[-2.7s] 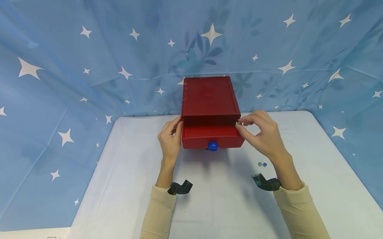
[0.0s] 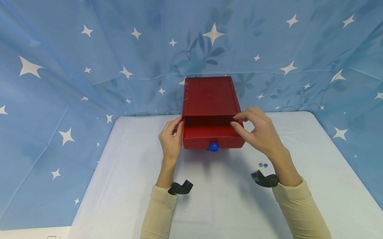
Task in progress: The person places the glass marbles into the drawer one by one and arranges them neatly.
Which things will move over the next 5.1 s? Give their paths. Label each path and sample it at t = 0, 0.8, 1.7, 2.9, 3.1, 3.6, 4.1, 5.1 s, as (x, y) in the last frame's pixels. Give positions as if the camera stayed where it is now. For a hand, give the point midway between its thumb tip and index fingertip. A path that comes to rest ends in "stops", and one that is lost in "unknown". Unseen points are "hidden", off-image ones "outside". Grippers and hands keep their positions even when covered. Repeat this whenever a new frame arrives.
right hand: (237, 123) (244, 127) (252, 133) (261, 143) (261, 145) (262, 150) (264, 156) (272, 155)

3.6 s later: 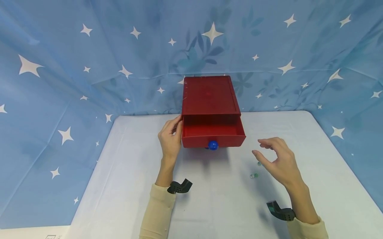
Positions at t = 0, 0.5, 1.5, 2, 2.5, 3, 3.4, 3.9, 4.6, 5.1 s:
right hand: (260, 149) (263, 155) (271, 153) (270, 158) (270, 161) (269, 164) stops

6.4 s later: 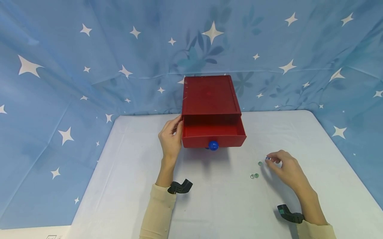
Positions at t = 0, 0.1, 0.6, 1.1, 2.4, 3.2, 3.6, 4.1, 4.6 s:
blue glass marble: (267, 159) (268, 158) (269, 156) (268, 153) (267, 145) (264, 141) (261, 139) (257, 136) (251, 131)
right hand: (272, 160) (272, 160) (271, 158) (271, 156) (270, 148) (268, 144) (264, 141) (260, 138) (254, 133)

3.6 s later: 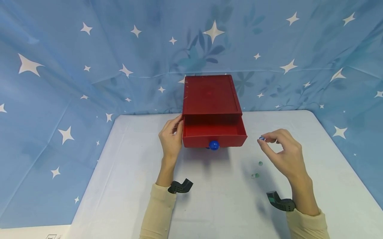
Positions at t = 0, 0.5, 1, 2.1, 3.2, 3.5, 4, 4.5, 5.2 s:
blue glass marble: (262, 139) (258, 135) (252, 131) (238, 125) hidden hidden hidden hidden hidden
right hand: (265, 141) (261, 138) (255, 133) (241, 128) (232, 125) (232, 125) (236, 123) (241, 125) (248, 126)

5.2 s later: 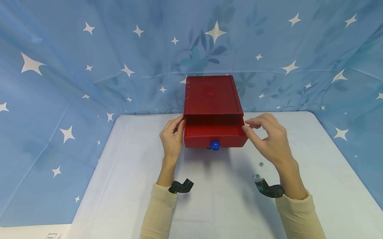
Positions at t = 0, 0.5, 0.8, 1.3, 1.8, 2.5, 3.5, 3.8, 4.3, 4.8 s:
right hand: (249, 126) (254, 129) (255, 131) (259, 134) (260, 137) (262, 142) (264, 145) (264, 146) (264, 149) (266, 153)

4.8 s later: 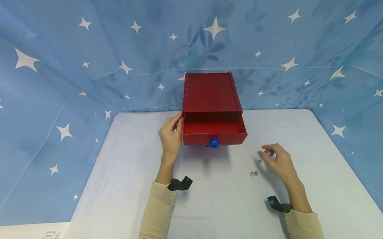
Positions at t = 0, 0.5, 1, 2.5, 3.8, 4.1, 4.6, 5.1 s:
pale green glass marble: (260, 161) (260, 161) (260, 161) (260, 161) (261, 156) (261, 155) stops
right hand: (265, 151) (264, 155) (264, 161) (264, 162) (263, 158) (263, 157) stops

